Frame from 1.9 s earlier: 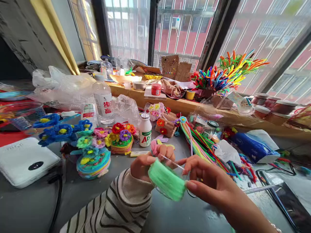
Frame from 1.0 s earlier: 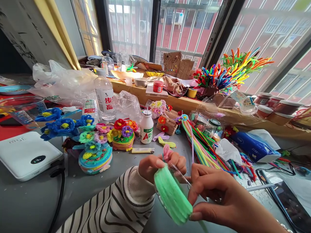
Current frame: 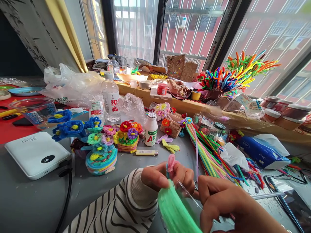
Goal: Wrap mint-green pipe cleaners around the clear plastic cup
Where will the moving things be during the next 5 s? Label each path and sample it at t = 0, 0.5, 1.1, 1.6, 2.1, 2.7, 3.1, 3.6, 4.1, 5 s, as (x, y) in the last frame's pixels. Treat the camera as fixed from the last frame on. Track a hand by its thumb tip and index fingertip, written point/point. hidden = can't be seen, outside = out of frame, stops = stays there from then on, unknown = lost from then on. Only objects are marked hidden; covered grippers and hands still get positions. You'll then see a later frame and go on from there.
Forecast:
clear plastic cup wrapped in mint green: (180, 210) (178, 215) (185, 208) (194, 172) (193, 167) (198, 162) (190, 160) stops
mint-green pipe cleaner: hidden hidden hidden (221, 217) (221, 214) (224, 210) (218, 210) (216, 212) (216, 213) (218, 214)
left hand: (166, 186)/(168, 189) (169, 191)/(175, 197) (174, 153)/(172, 159) (171, 143)/(167, 149) (173, 143)/(165, 153) (178, 148)/(176, 150) (178, 153)/(186, 147) (194, 168)/(192, 158) (190, 165)/(190, 155) (195, 179)/(195, 151)
right hand: outside outside outside (205, 190)/(204, 192) (206, 182)/(204, 185) (208, 178)/(208, 181) (197, 176)/(195, 177) (194, 177)/(191, 178) (193, 177)/(191, 179) (194, 181)/(191, 180)

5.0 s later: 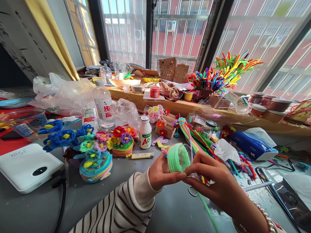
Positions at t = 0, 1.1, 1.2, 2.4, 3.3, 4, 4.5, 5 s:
clear plastic cup wrapped in mint green: (179, 160) (193, 170) (197, 173) (194, 169) (191, 164) stops
mint-green pipe cleaner: (207, 208) (213, 215) (218, 221) (216, 215) (214, 212) stops
left hand: (185, 176)/(186, 150) (191, 187)/(193, 143) (191, 188)/(193, 144) (192, 180)/(190, 144) (190, 174)/(187, 141) (187, 174)/(187, 141) stops
right hand: (185, 179)/(183, 178) (208, 187)/(194, 176) (208, 192)/(195, 183) (207, 183)/(208, 188) (203, 176)/(203, 184) stops

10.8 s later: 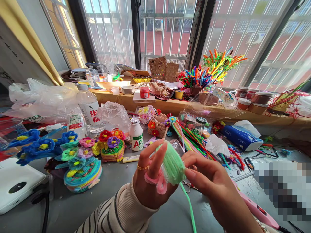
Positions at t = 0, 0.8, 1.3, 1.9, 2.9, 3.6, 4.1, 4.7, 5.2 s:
left hand: (175, 167)/(170, 144) (175, 169)/(168, 145) (175, 168)/(167, 146) (175, 168)/(172, 147) (173, 168)/(167, 146) (174, 170)/(166, 146) (174, 170)/(166, 146) (175, 170)/(168, 147) (169, 168)/(164, 143)
right hand: (183, 171)/(183, 179) (182, 172)/(178, 175) (181, 171)/(180, 176) (182, 171)/(180, 178) (181, 172)/(180, 176) (181, 172)/(179, 176) (181, 173)/(179, 179) (181, 171)/(178, 177) (176, 161)/(174, 161)

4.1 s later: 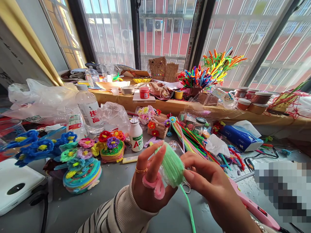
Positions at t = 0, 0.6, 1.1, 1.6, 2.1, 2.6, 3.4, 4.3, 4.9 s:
clear plastic cup wrapped in mint green: (172, 166) (172, 165) (170, 160) (168, 159) (166, 159) (159, 152) stops
mint-green pipe cleaner: (190, 206) (189, 205) (191, 205) (191, 204) (196, 203) (194, 197) stops
left hand: (174, 171)/(167, 147) (175, 171)/(168, 148) (170, 169)/(164, 144) (169, 168)/(163, 144) (171, 169)/(164, 146) (169, 163)/(155, 139) (164, 159)/(155, 142) (165, 160)/(156, 140) (165, 159)/(157, 143)
right hand: (182, 174)/(180, 180) (182, 172)/(179, 178) (176, 162)/(175, 162) (176, 163)/(174, 164) (192, 149)/(186, 148) (204, 149)/(202, 154) (192, 150)/(190, 154) (192, 155)/(191, 163) (190, 155)/(191, 165)

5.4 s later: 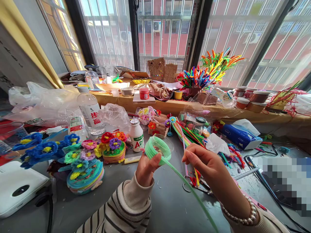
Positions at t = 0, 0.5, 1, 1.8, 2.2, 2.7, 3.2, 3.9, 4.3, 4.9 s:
clear plastic cup wrapped in mint green: (158, 151) (157, 149) (162, 153) (163, 161) (164, 174) (172, 201) (175, 205) (158, 156) (150, 154) (160, 163)
mint-green pipe cleaner: (195, 194) (177, 164) (181, 164) (186, 169) (192, 181) (194, 194) (195, 193) (188, 188) (179, 161) (188, 155)
left hand: (161, 152)/(159, 144) (156, 148)/(158, 145) (153, 150)/(167, 149) (148, 151)/(174, 156) (152, 159)/(187, 176) (157, 184)/(179, 192) (162, 201)/(182, 206) (158, 162)/(162, 147) (147, 157)/(152, 144) (145, 161)/(167, 157)
right hand: (186, 152)/(186, 165) (175, 168)/(175, 170) (178, 166)/(181, 170) (184, 172)/(189, 177) (191, 180)/(196, 181) (192, 195)/(197, 192) (194, 192)/(198, 191) (193, 181)/(204, 205) (177, 162)/(179, 184) (180, 159)/(180, 164)

